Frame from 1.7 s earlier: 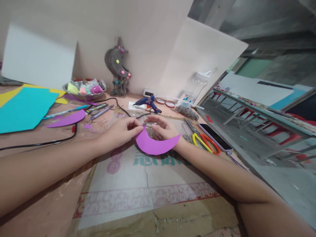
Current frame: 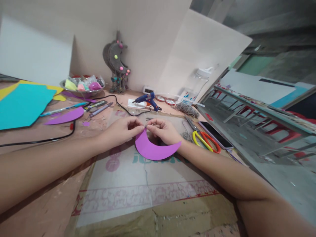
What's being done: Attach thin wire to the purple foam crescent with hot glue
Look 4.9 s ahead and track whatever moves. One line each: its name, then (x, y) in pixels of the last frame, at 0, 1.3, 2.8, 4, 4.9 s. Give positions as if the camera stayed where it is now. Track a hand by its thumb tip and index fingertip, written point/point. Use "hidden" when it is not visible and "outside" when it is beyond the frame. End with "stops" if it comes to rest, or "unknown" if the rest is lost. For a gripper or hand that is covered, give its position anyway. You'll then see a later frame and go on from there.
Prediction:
right hand: (146, 126)/(147, 127) (146, 125)/(147, 129) (143, 135)/(145, 138) (145, 129)/(142, 124) (148, 130)/(143, 123)

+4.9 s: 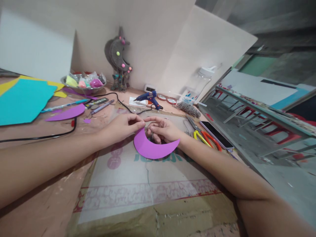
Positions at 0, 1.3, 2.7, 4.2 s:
right hand: (150, 128)/(145, 121) (144, 132)/(145, 131) stops

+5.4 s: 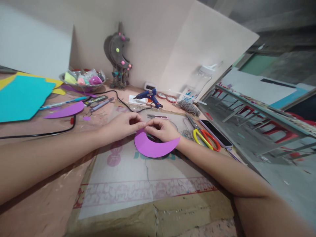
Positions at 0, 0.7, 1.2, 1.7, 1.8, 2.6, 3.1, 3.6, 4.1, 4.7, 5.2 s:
purple foam crescent: (153, 149) (152, 151) (153, 150) (153, 151) (153, 150) (153, 150) (152, 150) (152, 151) (153, 150) (153, 149) (148, 155)

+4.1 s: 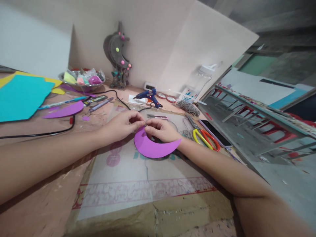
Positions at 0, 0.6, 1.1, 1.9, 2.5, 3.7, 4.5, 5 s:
purple foam crescent: (153, 150) (153, 149) (148, 155) (123, 147) (131, 147) (132, 153) (131, 153) (129, 149)
small thread snips: (157, 117) (157, 117) (157, 117) (157, 117) (157, 117) (158, 122) stops
thin gray wire piece: (145, 124) (145, 125) (146, 123) (146, 128) (146, 123) (148, 130) (148, 134) (149, 130)
left hand: (145, 123)/(144, 126) (144, 124)/(143, 127) (144, 121)/(145, 124) (145, 125)/(145, 126) (147, 130)/(140, 134) (147, 134)/(143, 138) (146, 136)/(142, 140) (148, 124)/(145, 127)
right hand: (144, 128)/(143, 129) (143, 130)/(146, 131) (145, 127)/(141, 126) (145, 131)/(146, 133) (154, 116)/(154, 120) (146, 124)/(146, 125) (146, 129)/(148, 130) (147, 124)/(149, 128)

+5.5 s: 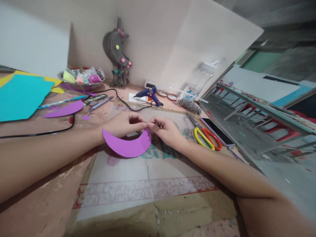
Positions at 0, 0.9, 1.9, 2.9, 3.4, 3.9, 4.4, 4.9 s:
small thread snips: hidden hidden (159, 127) (152, 122) stops
thin gray wire piece: (149, 131) (147, 133) (145, 133) (143, 130) stops
right hand: (147, 124)/(149, 129) (146, 125)/(147, 128) (146, 125)/(149, 127) (155, 124)/(150, 119) (154, 125)/(149, 119) stops

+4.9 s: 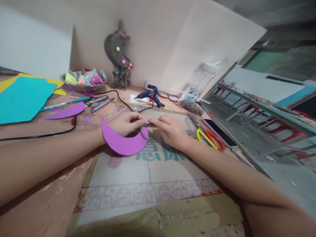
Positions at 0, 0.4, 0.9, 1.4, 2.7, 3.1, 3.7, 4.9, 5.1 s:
small thread snips: (152, 125) (151, 125) (151, 125) (151, 126) (160, 140) (175, 114) (155, 123) (152, 126) (152, 126)
right hand: (155, 127)/(149, 121) (155, 127)/(149, 121) (155, 127)/(149, 122) (155, 128)/(150, 121) (157, 131)/(153, 130) (165, 111)/(166, 116) (155, 126)/(152, 121) (153, 128)/(150, 124) (152, 128)/(150, 124)

